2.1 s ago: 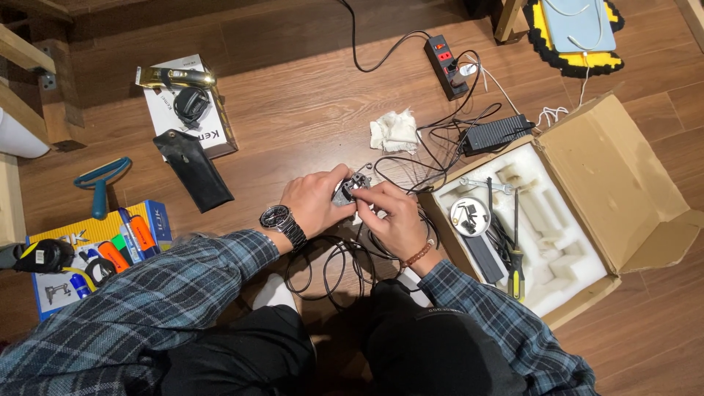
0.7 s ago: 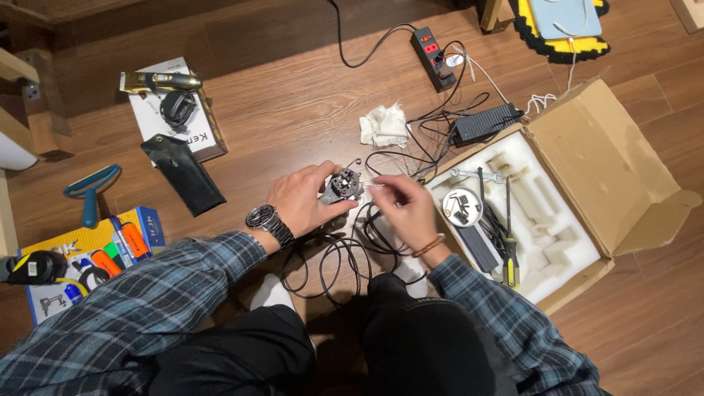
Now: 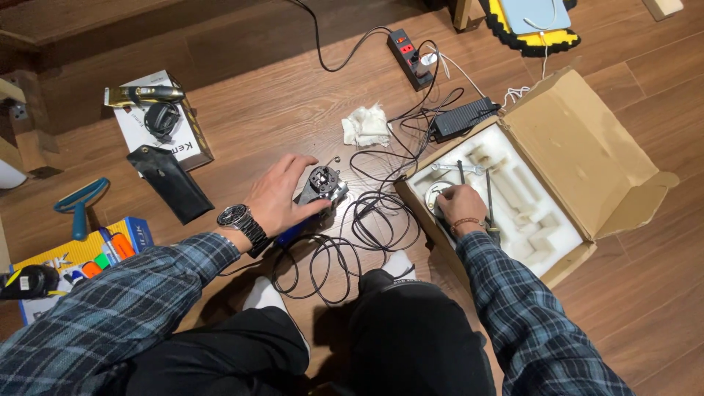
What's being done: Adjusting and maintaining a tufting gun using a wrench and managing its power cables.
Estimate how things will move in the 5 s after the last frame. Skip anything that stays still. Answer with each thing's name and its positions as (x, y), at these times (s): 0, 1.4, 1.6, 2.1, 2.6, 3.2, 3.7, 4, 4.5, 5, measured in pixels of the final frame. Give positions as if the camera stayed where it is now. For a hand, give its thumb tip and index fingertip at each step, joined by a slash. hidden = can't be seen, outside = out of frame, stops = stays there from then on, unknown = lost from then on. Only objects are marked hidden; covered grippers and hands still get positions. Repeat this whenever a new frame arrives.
small hex wrench: hidden (337, 177) (334, 177) (330, 180) (328, 181) (332, 184) (331, 185) (332, 185) (326, 191) (322, 191)
left hand: (326, 202)/(314, 161) (318, 191)/(310, 185) (320, 196)/(308, 174) (321, 200)/(313, 168) (322, 201)/(315, 170) (323, 203)/(315, 173) (324, 201)/(316, 172) stops
right hand: (441, 199)/(444, 199) (347, 188)/(342, 180) (343, 187)/(340, 182) (337, 188)/(335, 183) (339, 190)/(333, 187) (338, 192)/(338, 190) (335, 191)/(339, 196) (344, 191)/(340, 193) (334, 197)/(326, 194) (331, 196)/(325, 196)

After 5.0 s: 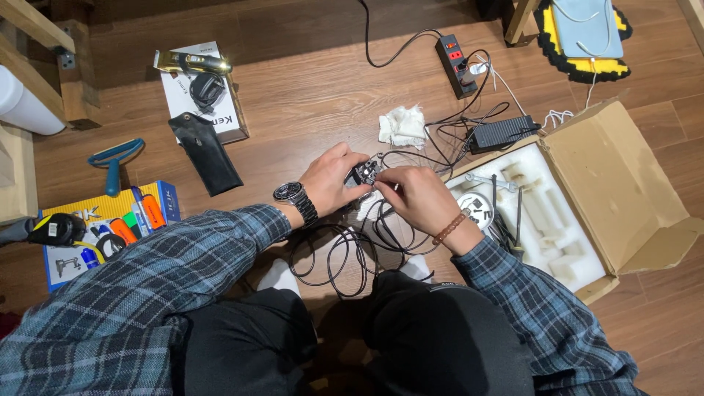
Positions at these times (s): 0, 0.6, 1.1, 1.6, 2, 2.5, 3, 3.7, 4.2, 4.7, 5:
left hand: (366, 192)/(367, 159) (367, 191)/(361, 165) (365, 191)/(361, 168) (366, 192)/(362, 172) (366, 190)/(363, 173) (366, 182)/(364, 178) (365, 178)/(367, 174) (368, 179)/(368, 177) (366, 181)/(368, 174) (366, 181)/(370, 177) (369, 181)/(370, 170)
right hand: (383, 186)/(375, 185) (385, 179)/(384, 161) (377, 176)/(372, 168) (378, 174)/(373, 166) (376, 173)/(371, 168) (370, 182)/(366, 150) (371, 185)/(364, 171) (376, 177)/(366, 168) (373, 189)/(366, 178) (379, 176)/(366, 168) (378, 179)/(370, 171)

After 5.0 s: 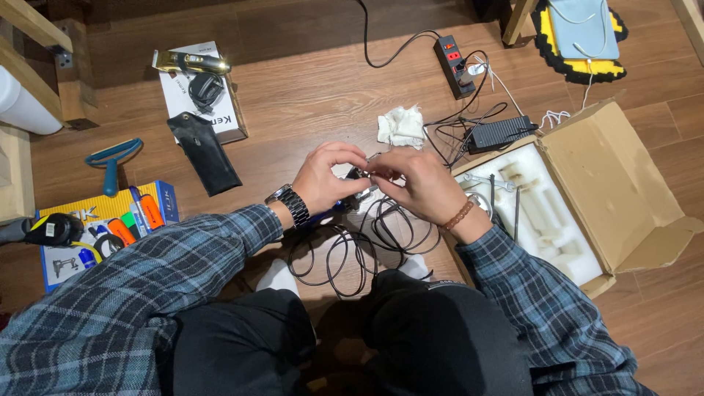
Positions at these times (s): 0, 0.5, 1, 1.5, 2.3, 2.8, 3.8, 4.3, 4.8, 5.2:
left hand: (367, 181)/(369, 169) (362, 181)/(371, 172) (359, 187)/(364, 148) (364, 191)/(372, 157) stops
right hand: (376, 179)/(369, 171) (368, 185)/(369, 177) (369, 183)/(368, 178) (363, 184)/(373, 178) (364, 182)/(364, 177) (362, 178)/(366, 176) (392, 181)/(389, 173) (389, 178)/(383, 173) (388, 176)/(383, 176) (387, 171)/(382, 174)

